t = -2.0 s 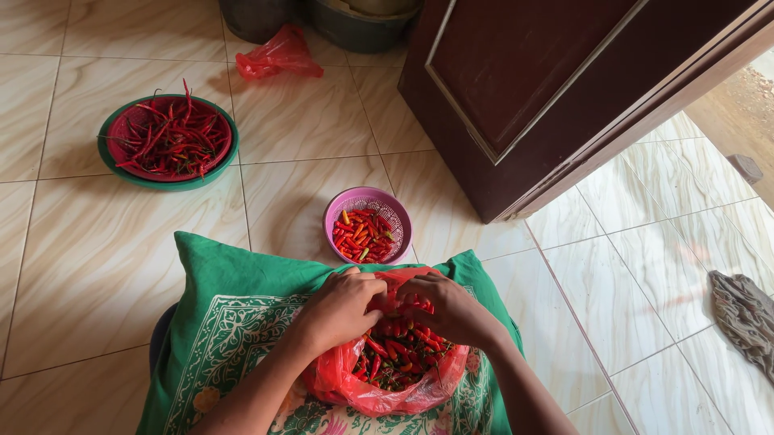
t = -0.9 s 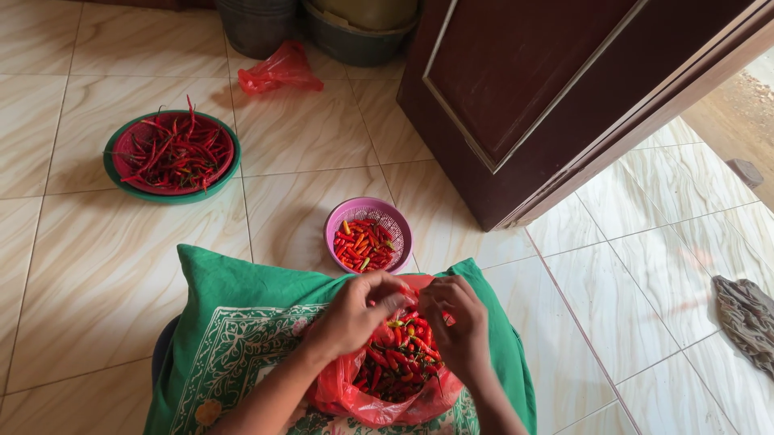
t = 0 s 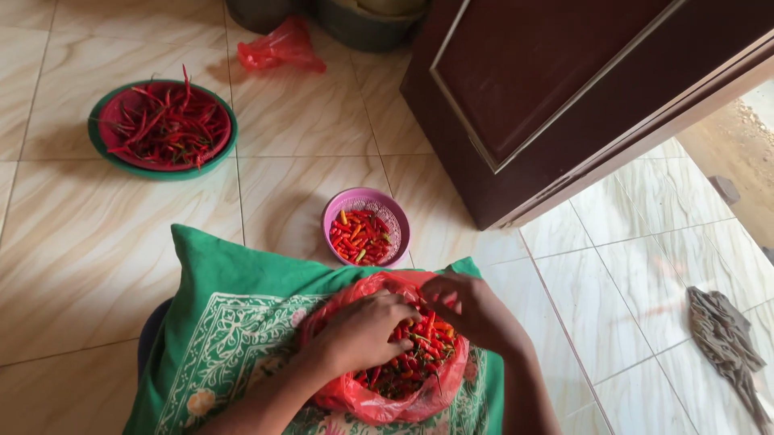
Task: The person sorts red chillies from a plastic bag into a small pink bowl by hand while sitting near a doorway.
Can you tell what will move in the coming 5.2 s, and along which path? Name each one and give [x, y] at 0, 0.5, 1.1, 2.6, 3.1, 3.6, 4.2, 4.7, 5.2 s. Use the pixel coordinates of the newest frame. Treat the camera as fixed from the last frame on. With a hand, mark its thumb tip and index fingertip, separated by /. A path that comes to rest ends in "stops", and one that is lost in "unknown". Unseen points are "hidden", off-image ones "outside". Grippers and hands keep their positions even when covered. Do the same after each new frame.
left hand: [411, 345]/[419, 316] [421, 336]/[419, 304] [423, 312]/[420, 303] [420, 333]/[417, 312] [412, 324]/[399, 316] [419, 308]/[416, 291] [414, 299]/[419, 296] [405, 305]/[409, 311] [402, 287]/[411, 288]
right hand: [430, 302]/[427, 291] [447, 317]/[450, 314] [433, 313]/[433, 301] [430, 300]/[424, 288] [419, 323]/[419, 305] [428, 298]/[421, 296] [445, 288]/[438, 295] [454, 289]/[449, 298] [411, 345]/[412, 333]

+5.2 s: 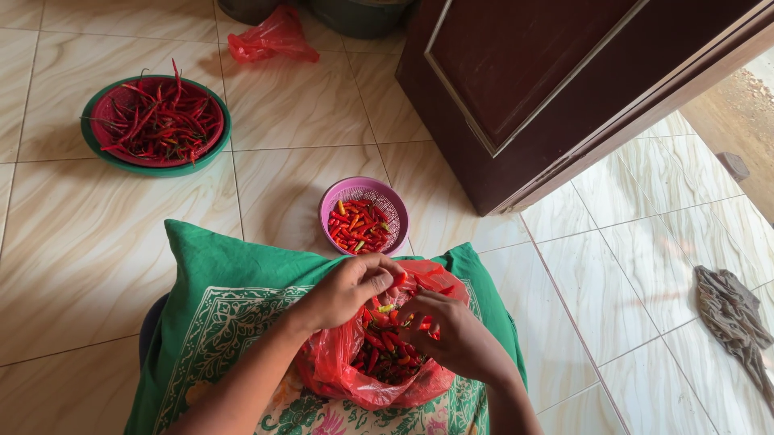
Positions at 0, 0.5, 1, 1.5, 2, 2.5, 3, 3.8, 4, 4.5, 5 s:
orange-red chilli: hidden hidden hidden hidden hidden hidden [410, 299] [411, 300] [403, 309] [402, 239] hidden
left hand: [392, 277]/[402, 277] [397, 286]/[404, 285] [397, 285]/[383, 248] [408, 338]/[411, 313] [409, 318]/[401, 307] [412, 315]/[413, 294] [408, 292]/[401, 286] [405, 307]/[403, 299] [399, 319]/[398, 307] [396, 288]/[388, 257] [394, 317]/[398, 304]
right hand: [402, 333]/[403, 321] [402, 309]/[411, 301] [408, 252]/[410, 246] [442, 313]/[426, 296] [430, 311]/[425, 298] [428, 315]/[424, 294] [419, 304]/[421, 299] [430, 290]/[424, 296] [416, 328]/[420, 315] [414, 254]/[418, 246] [446, 311]/[431, 290]

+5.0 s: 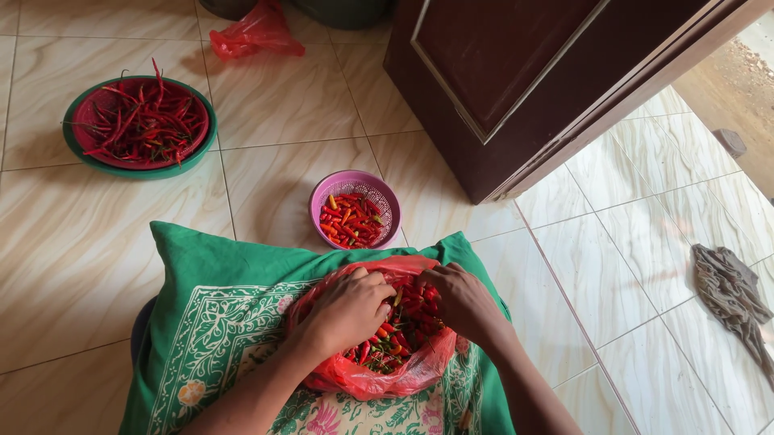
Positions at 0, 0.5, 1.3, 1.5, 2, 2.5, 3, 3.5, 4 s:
left hand: [387, 308]/[390, 295] [397, 296]/[393, 270] [400, 284]/[394, 280] [392, 276]/[385, 269] [391, 288]/[392, 269] [392, 311]/[396, 289] [385, 300]/[382, 289] [389, 305]/[383, 290] [386, 302]/[383, 282]
right hand: [439, 299]/[422, 279] [435, 297]/[425, 282] [414, 279]/[417, 274] [421, 298]/[421, 291] [400, 283]/[401, 277] [409, 259]/[409, 247] [410, 294]/[400, 279] [410, 292]/[407, 274] [415, 293]/[414, 276]

